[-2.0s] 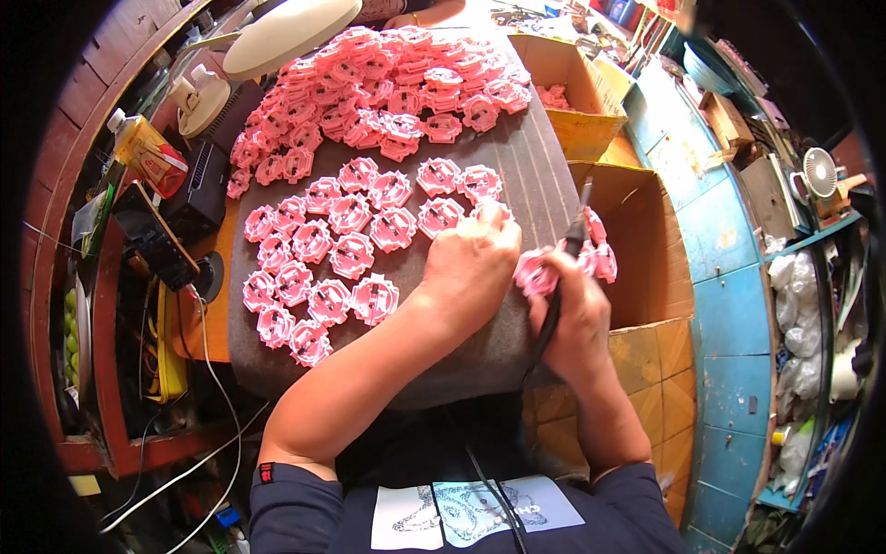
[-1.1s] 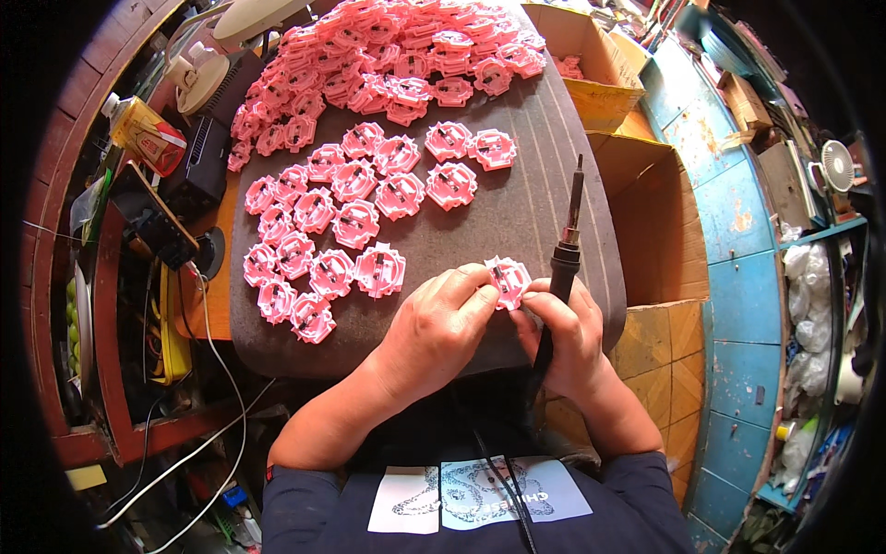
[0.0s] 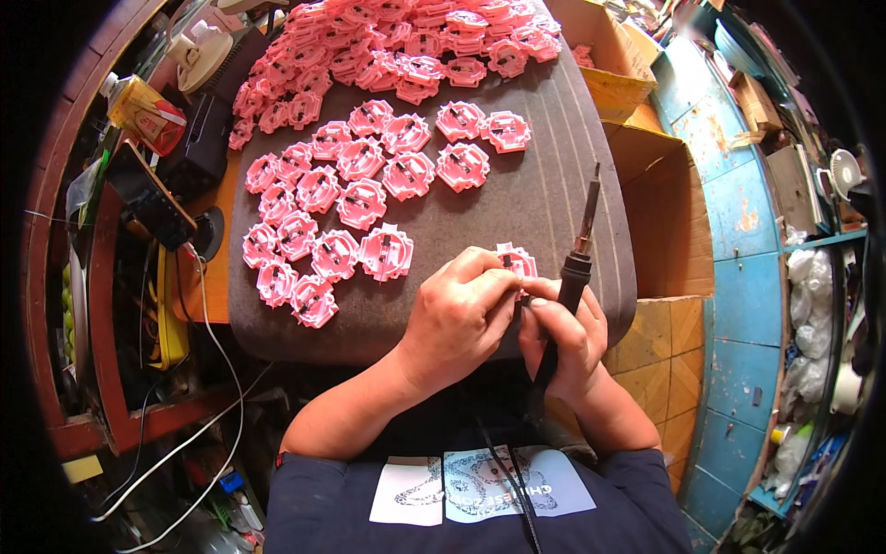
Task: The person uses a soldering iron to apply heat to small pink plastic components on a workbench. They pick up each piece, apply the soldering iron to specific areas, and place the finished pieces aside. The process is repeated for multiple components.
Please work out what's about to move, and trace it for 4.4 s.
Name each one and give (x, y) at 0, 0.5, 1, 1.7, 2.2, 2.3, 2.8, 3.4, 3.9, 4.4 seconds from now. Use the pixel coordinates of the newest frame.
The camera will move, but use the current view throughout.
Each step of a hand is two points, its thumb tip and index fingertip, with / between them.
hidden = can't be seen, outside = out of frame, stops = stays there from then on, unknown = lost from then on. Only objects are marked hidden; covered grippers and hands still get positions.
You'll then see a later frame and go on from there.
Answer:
black soldering iron: (574, 277) (588, 282) (583, 346) (567, 352) (592, 328) (602, 292) (503, 126) (595, 185) (605, 274) (584, 269)
pink plastic piece: (514, 267) (511, 271) (510, 271) (510, 269) (510, 271) (510, 272) (511, 270) (512, 272) (523, 229) (517, 230)
pink plastic piece: (462, 166) (462, 166) (462, 166) (462, 166) (462, 166) (462, 166) (462, 166) (543, 205) (542, 291) (531, 293)
left hand: (510, 292)/(519, 279) (509, 295)/(514, 284) (505, 293)/(510, 283) (504, 293)/(509, 283) (505, 294)/(509, 283) (506, 294)/(509, 282) (503, 293)/(510, 282) (513, 293)/(515, 284) (518, 255)/(521, 242) (519, 329)/(539, 307)
right hand: (520, 316)/(534, 302) (535, 327)/(554, 303) (569, 386)/(588, 357) (560, 384)/(569, 365) (569, 360)/(589, 335) (567, 334)/(585, 304) (501, 188)/(487, 147) (571, 229)/(568, 185) (564, 321)/(573, 296) (543, 322)/(554, 290)

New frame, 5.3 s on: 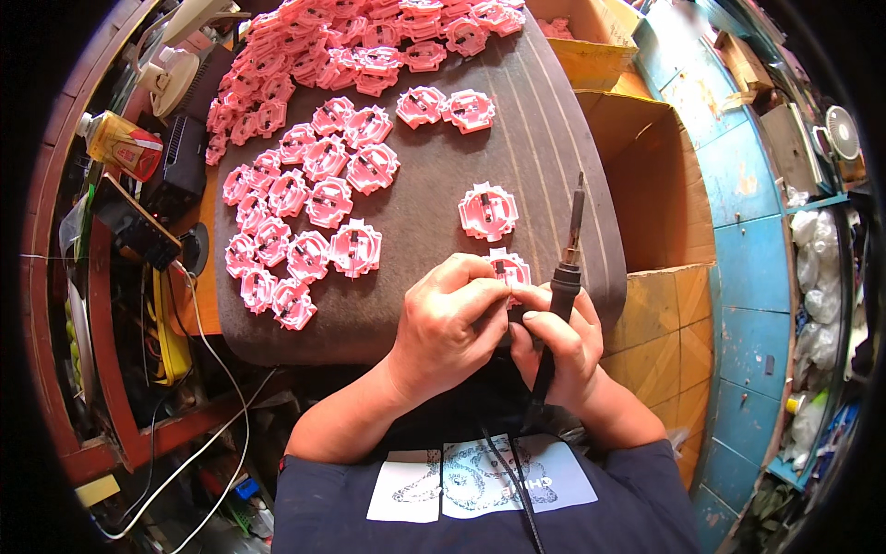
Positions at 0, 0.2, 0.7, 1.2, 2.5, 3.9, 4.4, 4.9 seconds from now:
black soldering iron: (563, 288) (599, 305) (577, 350) (568, 359) (588, 291) (560, 255) (562, 252) (477, 200)
pink plastic piece: (505, 274) (505, 278) (504, 275) (504, 276) (504, 276) (505, 276) (504, 275) (441, 246)
left hand: (504, 302)/(508, 290) (502, 301)/(507, 290) (498, 301)/(507, 291) (497, 302)/(505, 292) (497, 304)/(505, 292) (501, 305)/(509, 288) (501, 306)/(509, 285) (439, 268)/(441, 254)
right hand: (514, 328)/(528, 314) (544, 373)/(573, 323) (569, 381)/(581, 361) (567, 385)/(571, 370) (561, 336)/(582, 300) (514, 307)/(530, 263) (513, 306)/(530, 262) (462, 294)/(455, 217)

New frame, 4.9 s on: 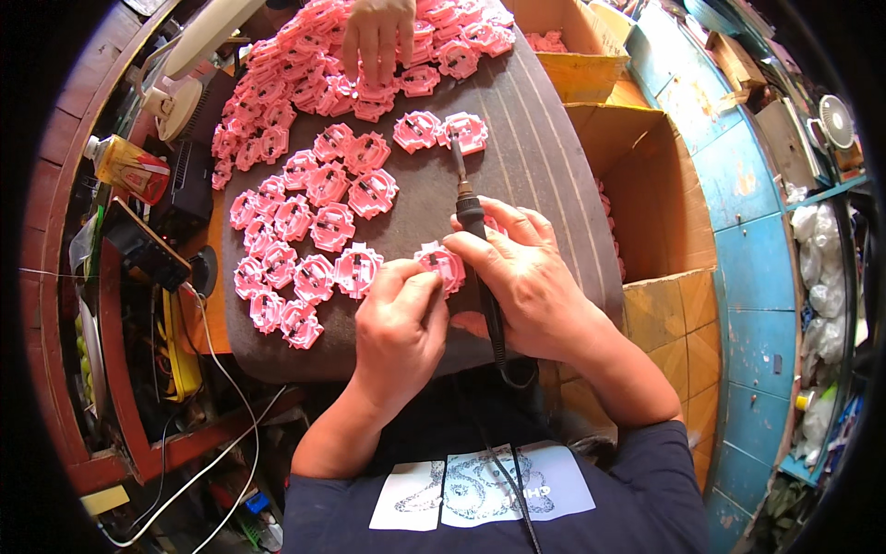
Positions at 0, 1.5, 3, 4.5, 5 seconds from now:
black soldering iron: (472, 222) (569, 242) (548, 282) (553, 360) (559, 358)
pink plastic piece: (464, 133) (490, 252) (487, 277) stops
left hand: (438, 287)/(439, 275) (494, 274)/(502, 257) (497, 303)/(502, 288) (487, 307)/(495, 293) (488, 306)/(496, 293)
right hand: (462, 312)/(451, 239) (528, 290)/(542, 249) (513, 318)/(514, 301) (544, 394)/(546, 372) (548, 393)/(555, 367)

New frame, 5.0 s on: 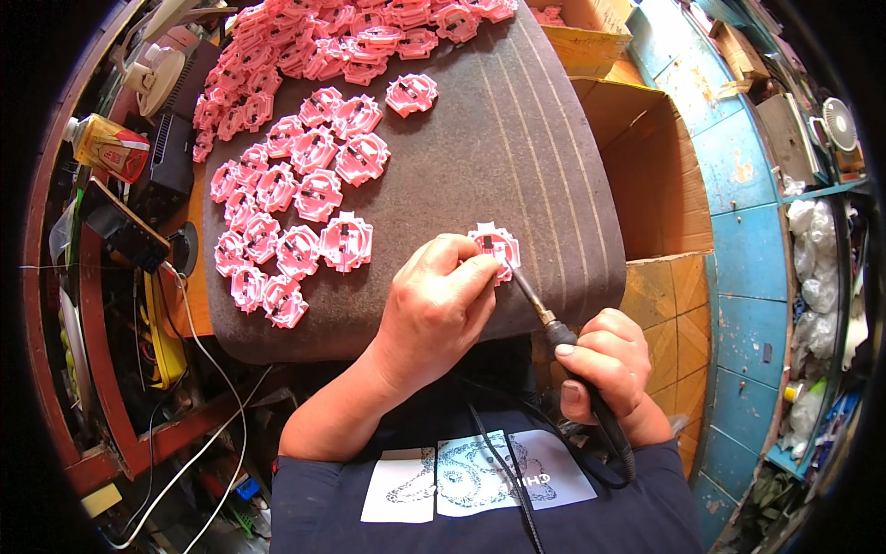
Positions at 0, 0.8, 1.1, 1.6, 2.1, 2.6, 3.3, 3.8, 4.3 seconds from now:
black soldering iron: (563, 338) (457, 50) (427, 58) (563, 82) (609, 237) (573, 238) (575, 274) (603, 288) (570, 349)
pink plastic piece: (494, 252) (497, 252) (492, 254) (493, 253) (499, 185) stops
pink plastic piece: (411, 94) (411, 94) (409, 96) (510, 120) (534, 251) (504, 257) stops
left hand: (486, 281)/(495, 266) (491, 286)/(500, 267) (493, 288)/(501, 268) (496, 285)/(501, 266) (500, 201)/(499, 190) (499, 294)/(512, 273) (505, 289)/(506, 275) (494, 290)/(500, 279) (493, 290)/(500, 278)
right hand: (551, 376)/(559, 348) (453, 117)/(434, 72) (447, 109)/(411, 84) (541, 130)/(534, 95) (554, 280)/(569, 260) (522, 290)/(538, 264) (517, 307)/(533, 297) (554, 370)/(590, 298) (566, 375)/(570, 354)

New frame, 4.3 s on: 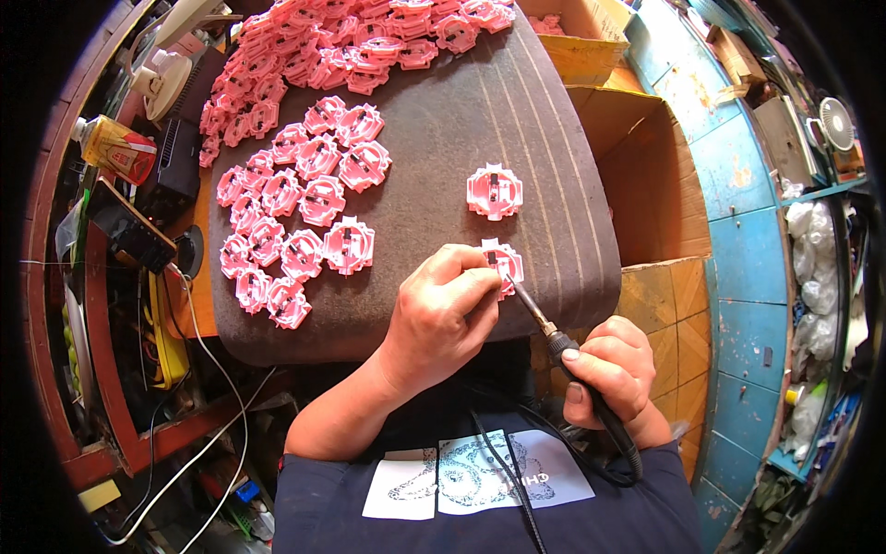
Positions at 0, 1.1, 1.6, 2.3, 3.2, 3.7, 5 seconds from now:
black soldering iron: (565, 349) (582, 332) (582, 264) (553, 243) (584, 216) (498, 277) (502, 284)
pink plastic piece: (498, 266) (498, 267) (499, 267) (498, 268) (523, 238) (532, 227) (532, 227)
pink plastic piece: (347, 245) (347, 245) (347, 245) (347, 245) (369, 249) (441, 263) (435, 263)
left hand: (490, 293)/(497, 281) (491, 292)/(498, 280) (494, 294)/(500, 280) (498, 295)/(504, 276) (381, 285)/(373, 252) (428, 308)/(444, 253) (447, 287)/(448, 278)
right hand: (562, 375)/(565, 354) (572, 373)/(590, 336) (525, 310)/(548, 275) (503, 302)/(521, 247) (532, 268)/(553, 213) (453, 315)/(449, 293) (456, 308)/(452, 300)

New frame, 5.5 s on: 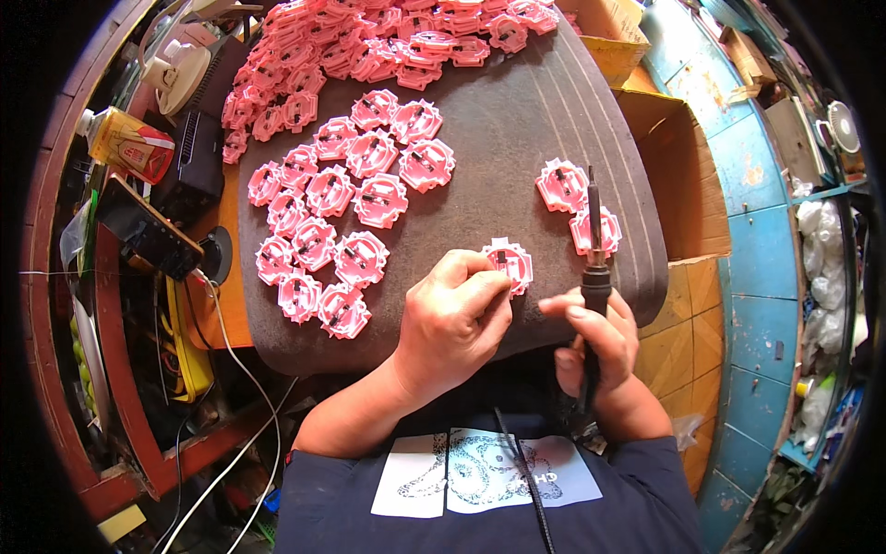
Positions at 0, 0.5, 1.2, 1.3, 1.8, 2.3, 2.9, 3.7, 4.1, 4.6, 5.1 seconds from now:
black soldering iron: (595, 291) (575, 356) (566, 355) (566, 355) (568, 354) (596, 294) (564, 234) (561, 230) (553, 231) (556, 233) (617, 247)
pink plastic piece: (507, 267) (505, 266) (505, 266) (506, 266) (505, 266) (504, 267) (506, 266) (505, 267) (508, 266) (506, 267) (554, 229)
pink plastic piece: (360, 259) (360, 259) (360, 259) (360, 259) (360, 259) (360, 259) (360, 259) (360, 259) (360, 259) (360, 259) (393, 248)
left hand: (504, 295)/(508, 283) (502, 291)/(506, 284) (503, 291)/(503, 286) (503, 290)/(504, 285) (504, 291)/(505, 286) (501, 293)/(502, 285) (508, 294)/(510, 283) (507, 296)/(503, 292) (508, 297)/(506, 289) (474, 292)/(473, 266) (401, 280)/(397, 267)
right hand: (543, 355)/(563, 308) (569, 392)/(579, 365) (564, 385)/(573, 362) (565, 386)/(573, 361) (566, 386)/(577, 360) (557, 340)/(579, 315) (512, 307)/(528, 251) (506, 301)/(526, 241) (509, 302)/(519, 241) (511, 292)/(523, 238) (544, 295)/(574, 256)

